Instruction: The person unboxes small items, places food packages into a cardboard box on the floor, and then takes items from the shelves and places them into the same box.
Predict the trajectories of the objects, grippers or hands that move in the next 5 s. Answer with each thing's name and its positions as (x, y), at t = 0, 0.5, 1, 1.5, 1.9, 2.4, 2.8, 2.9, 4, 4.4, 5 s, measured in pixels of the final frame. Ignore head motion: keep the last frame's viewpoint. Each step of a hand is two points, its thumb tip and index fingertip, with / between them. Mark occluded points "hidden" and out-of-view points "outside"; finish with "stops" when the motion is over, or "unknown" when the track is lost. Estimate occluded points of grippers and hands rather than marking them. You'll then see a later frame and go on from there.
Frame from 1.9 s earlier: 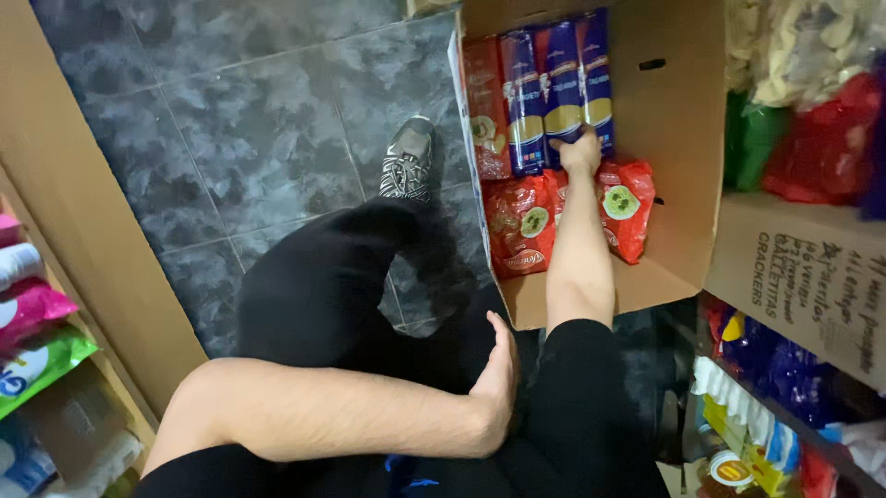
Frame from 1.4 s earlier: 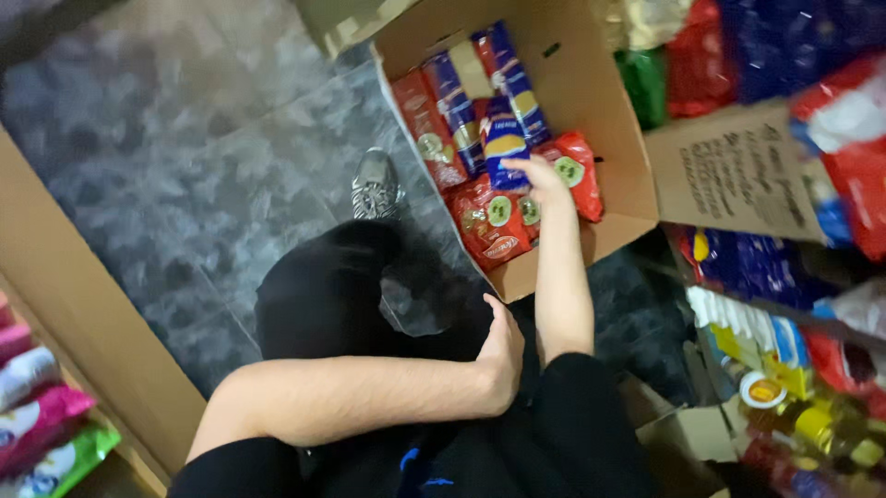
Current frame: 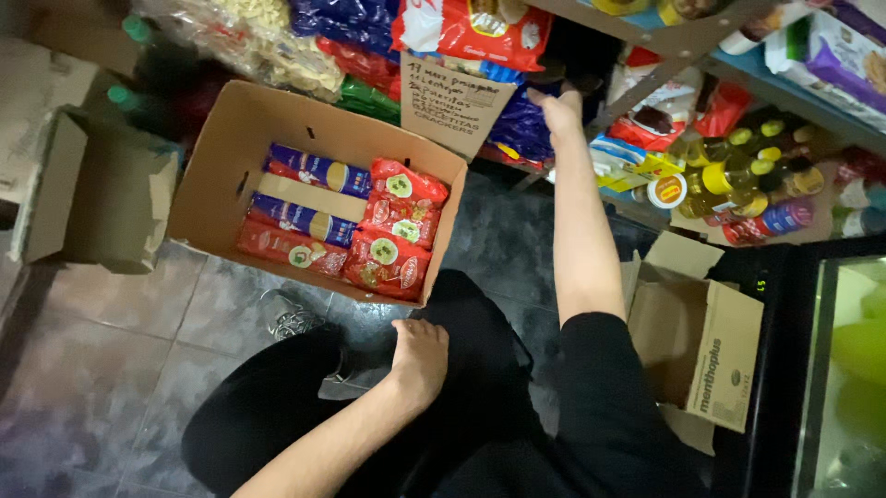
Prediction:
blue spaghetti packet: (318, 170) (318, 170) (318, 170) (309, 171) (310, 176) (311, 191) (336, 213) (354, 221) (573, 94) (576, 89) (569, 88)
left hand: (436, 345)/(432, 328) (434, 348)/(429, 325) (421, 341)/(416, 324) (420, 339)/(407, 320) (408, 346)/(401, 317) (414, 330)/(398, 311) (419, 335)/(413, 322) (425, 331)/(419, 324) (428, 366)/(423, 322) (428, 358)/(422, 321) (425, 343)/(421, 321)
right hand: (526, 88)/(545, 70) (517, 94)/(537, 82) (396, 191)/(398, 188) (352, 198)/(350, 176) (336, 212)/(351, 179) (321, 210)/(329, 208) (343, 232)/(352, 223) (369, 246)/(377, 225) (563, 110)/(568, 115) (582, 107)/(579, 97) (557, 117)/(536, 135)

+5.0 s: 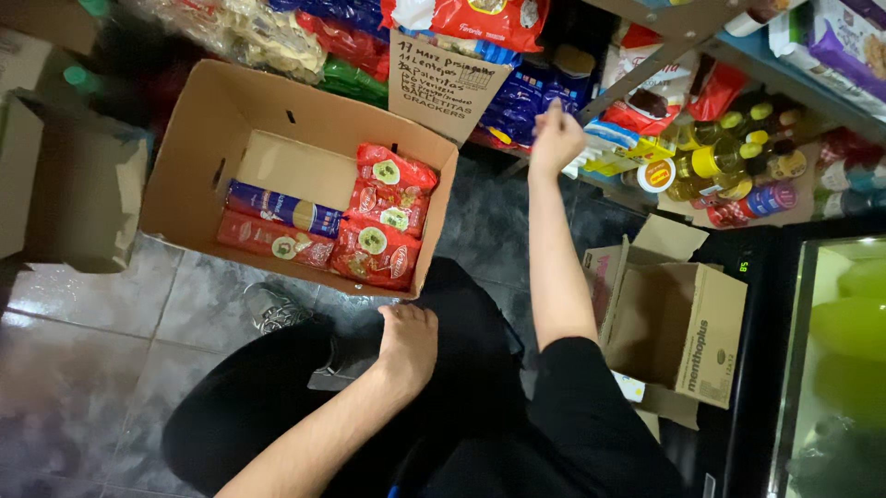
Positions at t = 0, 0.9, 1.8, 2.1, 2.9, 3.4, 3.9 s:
blue spaghetti packet: (284, 209) (284, 209) (290, 213) (284, 211) (467, 243) (550, 155) (557, 77)
left hand: (425, 334)/(420, 312) (421, 328)/(417, 316) (426, 364)/(424, 330) (444, 369)/(439, 340) (428, 337)/(428, 323) (432, 366)/(427, 323) (437, 366)/(427, 324)
right hand: (560, 99)/(538, 118) (417, 185)/(427, 189) (327, 238)/(327, 214) (313, 230)/(316, 220) (485, 297)/(500, 273) (529, 208)/(548, 198) (537, 66)/(548, 69)

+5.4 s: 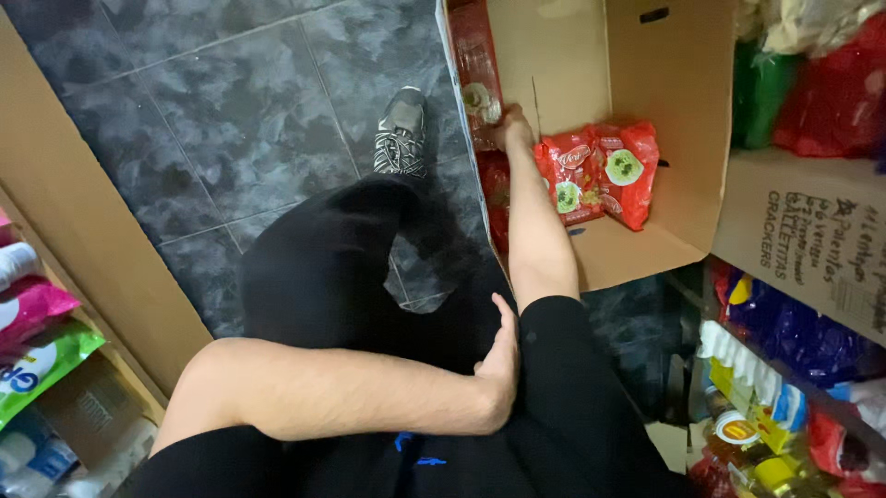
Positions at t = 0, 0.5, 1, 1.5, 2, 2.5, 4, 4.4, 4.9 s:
long red pasta packet: (476, 76) (497, 87) (655, 271) (819, 397) outside outside outside stops
red bag of short pasta: (626, 172) (626, 172) (626, 172) (626, 172) (626, 172) (626, 172) (627, 159) (632, 161) (578, 270)
left hand: (481, 351)/(504, 324) (513, 402)/(521, 350) (511, 393)/(519, 370) (481, 413)/(512, 381) (476, 404)/(500, 378) (471, 410)/(501, 378) (431, 443)/(418, 432) (445, 446)/(442, 417) (550, 307)/(595, 230)
right hand: (491, 126)/(512, 114) (503, 124)/(509, 115) (590, 315)/(609, 307) (715, 375)/(720, 368) (856, 359)/(859, 349) outside/(872, 331) (608, 195)/(651, 188) (641, 198)/(644, 190) (619, 265)/(616, 265)

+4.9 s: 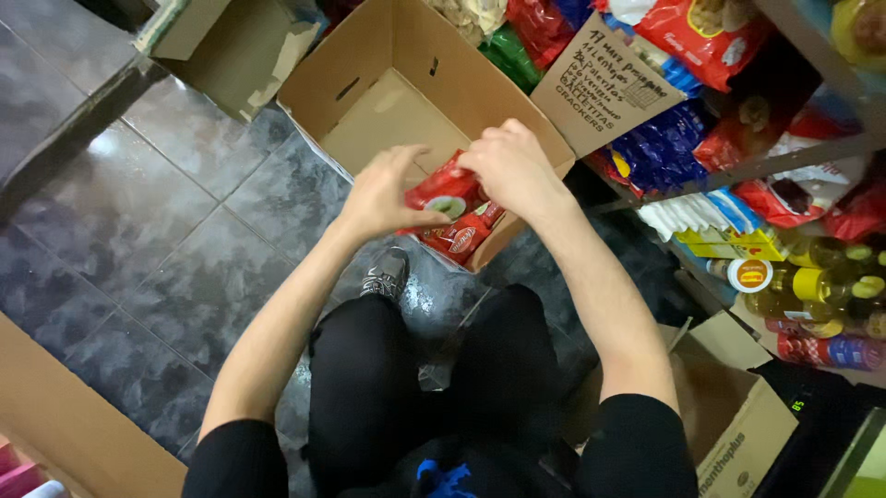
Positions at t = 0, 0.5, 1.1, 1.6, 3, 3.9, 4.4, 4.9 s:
red bag of short pasta: (447, 190) (444, 197) (426, 170) (460, 196) (731, 121) (777, 89) (791, 73) (774, 112)
left hand: (445, 223)/(430, 154) (440, 212)/(444, 177) (353, 151)/(419, 133) (438, 164)/(460, 167) (428, 349)/(421, 320) unknown
right hand: (475, 173)/(472, 174) (447, 138)/(455, 87) (451, 215)/(484, 176) (545, 239)/(492, 193) (764, 147)/(724, 117) (770, 97)/(769, 113) (799, 56)/(794, 67) (702, 137)/(720, 129)

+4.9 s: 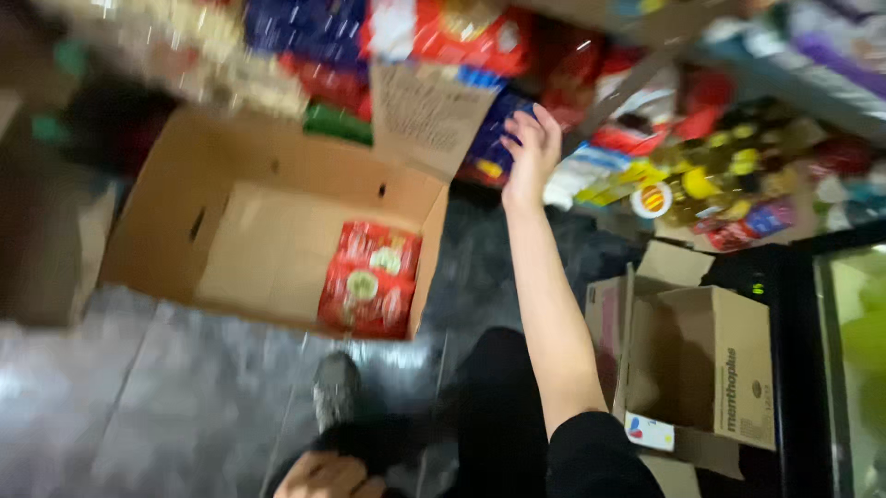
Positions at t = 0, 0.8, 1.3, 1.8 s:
red bag of short pasta: (365, 300) (376, 307) (377, 306) (337, 315)
left hand: (371, 481)/outside outside outside (340, 362)/(291, 310)
right hand: (525, 123)/(537, 108) (394, 316)/(395, 260) (401, 309)/(406, 285) (363, 284)/(364, 288)

